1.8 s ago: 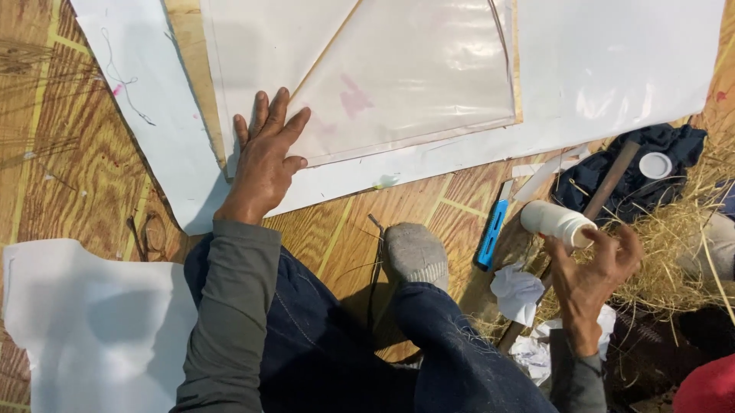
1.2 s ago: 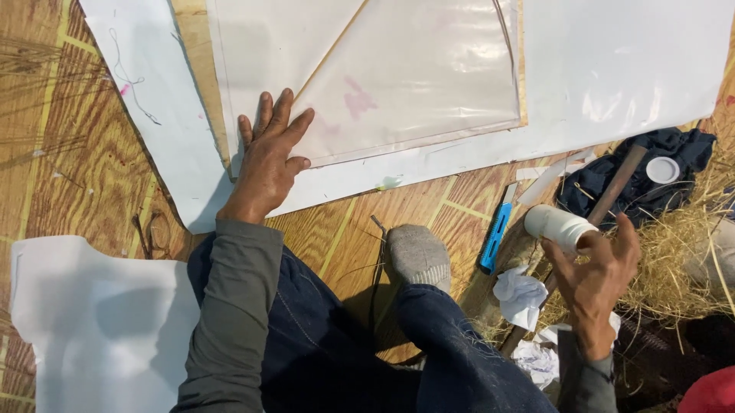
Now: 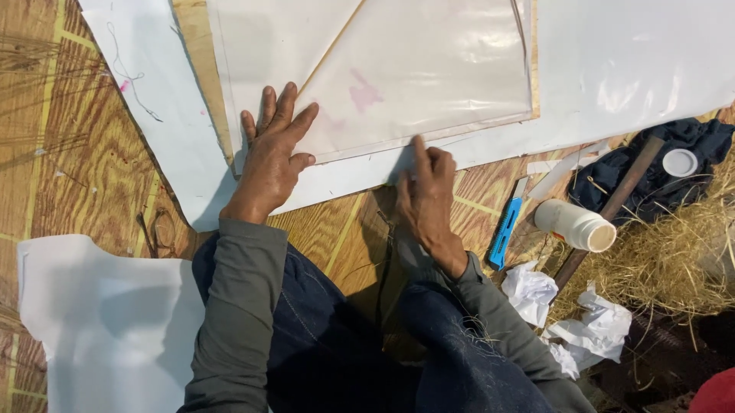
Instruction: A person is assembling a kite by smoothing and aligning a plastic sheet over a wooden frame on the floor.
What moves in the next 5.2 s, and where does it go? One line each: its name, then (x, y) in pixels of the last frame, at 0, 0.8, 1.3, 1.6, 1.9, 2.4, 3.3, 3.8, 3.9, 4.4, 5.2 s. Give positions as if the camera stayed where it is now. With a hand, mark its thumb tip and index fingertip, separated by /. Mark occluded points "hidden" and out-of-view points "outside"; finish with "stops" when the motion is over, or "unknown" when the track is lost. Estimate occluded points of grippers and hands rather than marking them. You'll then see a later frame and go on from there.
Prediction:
left hand: (311, 158)/(316, 109) (311, 158)/(316, 109) (311, 157)/(316, 108) (312, 158)/(316, 109) (311, 159)/(315, 109) (310, 159)/(315, 110) (281, 182)/(267, 158) (309, 171)/(305, 167) (310, 172)/(302, 161) (260, 153)/(266, 149) (255, 151)/(262, 145)
right hand: (409, 174)/(417, 137) (341, 194)/(345, 153) (456, 160)/(472, 126) (353, 190)/(360, 150) (331, 200)/(331, 160) (460, 162)/(474, 133) (555, 249)/(580, 237) (556, 245)/(584, 240) (564, 251)/(587, 240) (383, 207)/(397, 166) (298, 206)/(289, 166)

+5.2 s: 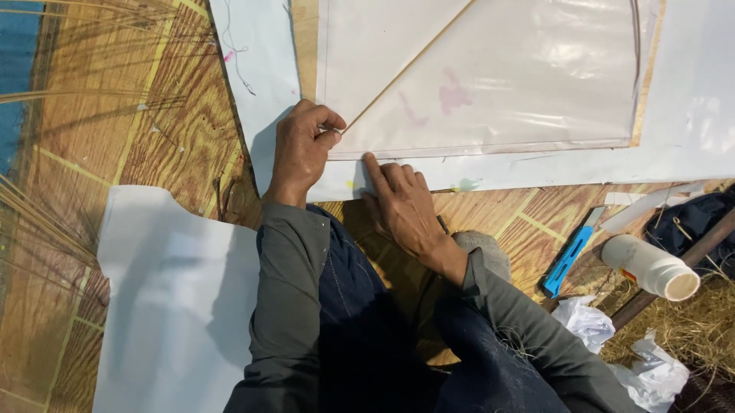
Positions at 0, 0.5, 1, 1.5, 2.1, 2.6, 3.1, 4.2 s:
right hand: (365, 196)/(366, 156) (350, 194)/(348, 157) (336, 189)/(331, 165) (382, 198)/(382, 172) (629, 284)/(668, 289) (624, 274)/(659, 296) (638, 264)/(666, 265) (378, 191)/(381, 154)

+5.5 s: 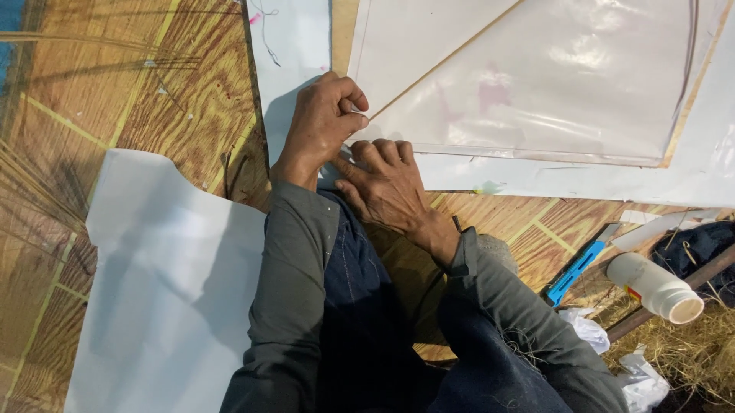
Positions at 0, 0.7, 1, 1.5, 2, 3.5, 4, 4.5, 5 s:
right hand: (335, 184)/(333, 153) (352, 180)/(350, 139) (366, 178)/(366, 141) (394, 184)/(399, 142) (475, 189)/(485, 148) (360, 186)/(361, 150) (340, 181)/(345, 147) (399, 182)/(409, 140) (572, 195)/(593, 161)

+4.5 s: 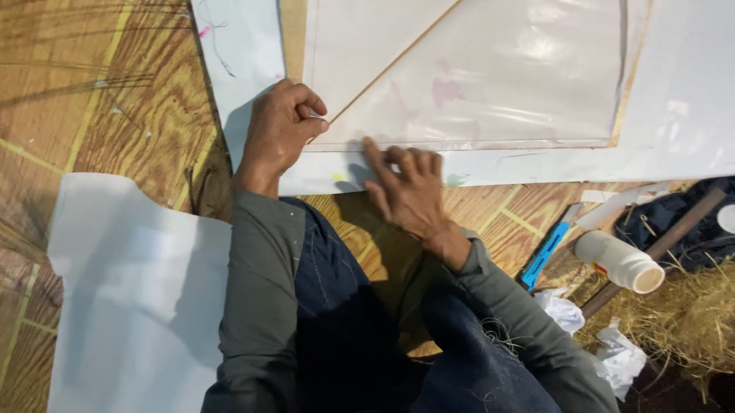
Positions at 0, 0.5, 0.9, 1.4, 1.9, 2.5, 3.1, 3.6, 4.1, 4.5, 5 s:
translucent plastic kite with bamboo frame: (462, 63) (471, 62) (511, 60) (474, 52) (483, 58) (476, 58) (487, 60) (482, 63) (468, 59) (470, 57) (475, 57)
left hand: (327, 120)/(325, 108) (331, 127)/(333, 113) (444, 163)/(461, 116) (388, 118)/(378, 78) (377, 125)/(374, 92) (386, 128)/(376, 94) (386, 125)/(372, 91) (505, 155)/(551, 141) (520, 142)/(540, 133) (525, 143)/(527, 136) (527, 142)/(524, 138)
right hand: (364, 183)/(369, 142) (528, 181)/(544, 147) (580, 184)/(629, 161) (627, 173)/(667, 153) (619, 161)/(648, 140) (617, 152)/(639, 132) (637, 140)/(663, 126) (650, 132)/(668, 110) (632, 130)/(650, 108) (565, 150)/(625, 109) (553, 148)/(584, 114)

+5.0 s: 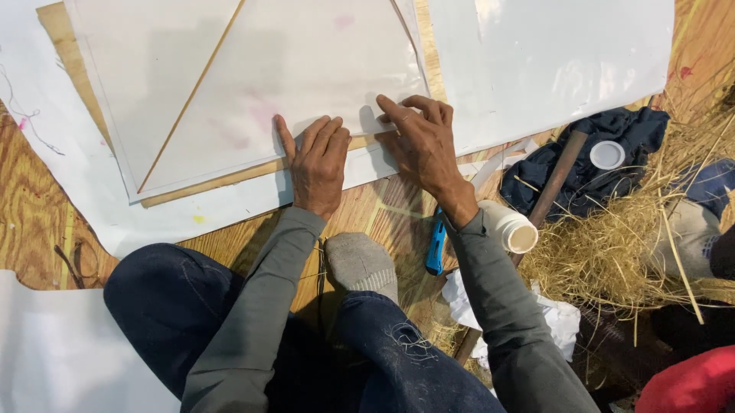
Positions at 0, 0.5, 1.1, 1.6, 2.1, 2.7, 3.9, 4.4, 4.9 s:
translucent plastic kite with bamboo frame: (249, 75) (249, 75) (248, 74) (250, 74) (248, 74) (251, 71) (254, 72) (251, 73) (275, 74)
left hand: (350, 136)/(345, 132) (361, 142)/(349, 131) (355, 130)/(351, 134) (336, 126)/(331, 131) (335, 128)/(326, 136) (300, 151)/(289, 137) (277, 143)/(274, 134) (277, 143)/(274, 134) (217, 156)/(205, 135)
right hand: (381, 135)/(377, 98) (406, 119)/(404, 88) (419, 110)/(444, 77) (428, 102)/(457, 69) (359, 123)/(420, 78) (425, 101)/(479, 79) (284, 140)/(322, 95) (423, 97)/(485, 76) (464, 62)/(508, 42)

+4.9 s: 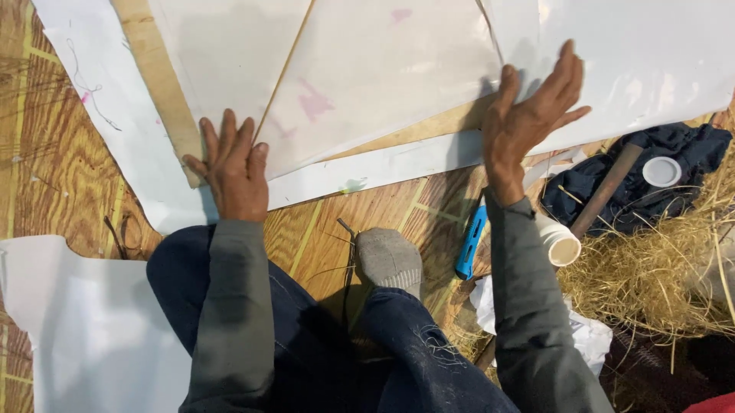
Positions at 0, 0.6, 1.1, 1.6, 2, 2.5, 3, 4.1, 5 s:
translucent plastic kite with bamboo frame: (327, 67) (327, 67) (351, 58) (362, 62) (363, 63) (363, 63) (364, 63) (370, 61) (374, 56)
left hand: (263, 144)/(253, 122) (309, 130)/(295, 94) (334, 105)/(326, 66) (306, 164)/(284, 124) (282, 153)/(278, 127) (274, 149)/(276, 126) (258, 150)/(259, 126) (263, 153)/(208, 133) (261, 150)/(197, 135)
right hand: (520, 64)/(571, 47) (352, 187)/(343, 159) (373, 170)/(376, 135) (342, 191)/(330, 159) (329, 183)/(315, 151) (331, 179)/(318, 144) (394, 137)/(417, 89) (334, 117)/(385, 68) (270, 145)/(297, 90)

